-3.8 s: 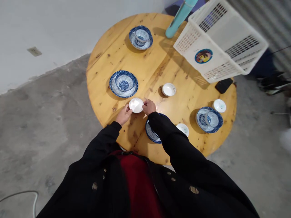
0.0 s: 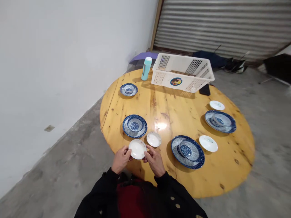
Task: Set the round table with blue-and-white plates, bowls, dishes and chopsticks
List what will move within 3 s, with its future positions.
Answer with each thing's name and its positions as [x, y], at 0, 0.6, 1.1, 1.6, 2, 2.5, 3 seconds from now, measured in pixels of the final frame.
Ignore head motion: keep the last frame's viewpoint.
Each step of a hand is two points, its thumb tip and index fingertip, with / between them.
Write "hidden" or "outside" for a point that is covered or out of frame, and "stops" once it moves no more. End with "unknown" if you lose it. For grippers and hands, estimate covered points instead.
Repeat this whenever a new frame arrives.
small white dish: [137, 149] [131, 111] [130, 102] [130, 101] [130, 101] [131, 101] [129, 99]
left hand: [132, 150]/[131, 153] [126, 112]/[126, 113] unknown
right hand: [144, 152]/[142, 146] [136, 116]/[135, 113] [135, 105]/[134, 105] [135, 105]/[135, 104] [135, 104]/[135, 104] [135, 104]/[135, 104] [141, 102]/[143, 103]

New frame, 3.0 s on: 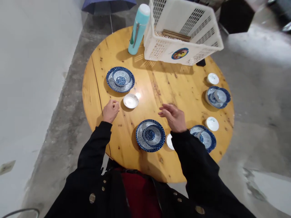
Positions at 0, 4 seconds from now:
left hand: [117, 103]/[118, 104] outside
right hand: [161, 110]/[160, 106] outside

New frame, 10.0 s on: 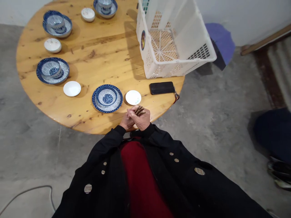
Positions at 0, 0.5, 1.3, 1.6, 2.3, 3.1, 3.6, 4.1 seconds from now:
bundle of wooden chopsticks: [138, 113] [141, 110] [144, 102] [143, 103] [147, 105] [138, 106] [124, 105] [125, 106]
pair of wooden chopsticks: hidden hidden hidden hidden hidden hidden [140, 106] [136, 98]
right hand: [126, 110]/[131, 116] [127, 105]/[135, 114] [136, 91]/[140, 103] [140, 101]/[139, 100] [155, 99]/[154, 99] [147, 99]/[148, 103] [145, 89]/[146, 93] [134, 83]/[137, 85]

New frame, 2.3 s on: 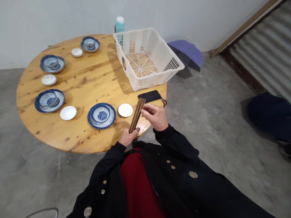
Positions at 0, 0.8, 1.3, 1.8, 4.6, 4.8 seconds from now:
bundle of wooden chopsticks: [137, 116] [131, 118] [119, 120] [120, 120] [108, 125] [108, 125]
pair of wooden chopsticks: hidden hidden [132, 118] [128, 111] stops
left hand: [139, 128]/[135, 134] [134, 129]/[134, 133] [127, 126]/[127, 132] [129, 126]/[128, 127] [115, 133]/[116, 133] [115, 133]/[116, 133]
right hand: [140, 110]/[140, 110] [137, 110]/[139, 114] [134, 102]/[135, 105] [124, 99]/[127, 100] [125, 112]/[127, 111] [125, 113]/[127, 112]

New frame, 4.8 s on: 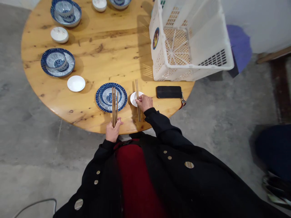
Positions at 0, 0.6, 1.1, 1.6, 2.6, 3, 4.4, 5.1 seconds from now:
bundle of wooden chopsticks: [115, 109] [116, 110] [120, 109] [119, 118] [130, 128] [129, 135] [41, 121] [63, 92]
pair of wooden chopsticks: hidden hidden hidden hidden hidden hidden [49, 110] [72, 92]
left hand: [120, 120]/[120, 119] [122, 120]/[121, 120] [125, 119]/[128, 121] [123, 130]/[127, 132] [129, 141]/[129, 144] [130, 149]/[129, 150] [42, 135]/[55, 138] [64, 103]/[72, 106]
right hand: [136, 100]/[138, 100] [135, 100]/[137, 100] [133, 97]/[134, 99] [125, 105]/[125, 108] [151, 110]/[140, 115] [143, 122]/[138, 121] [50, 102]/[56, 101] [74, 88]/[74, 92]

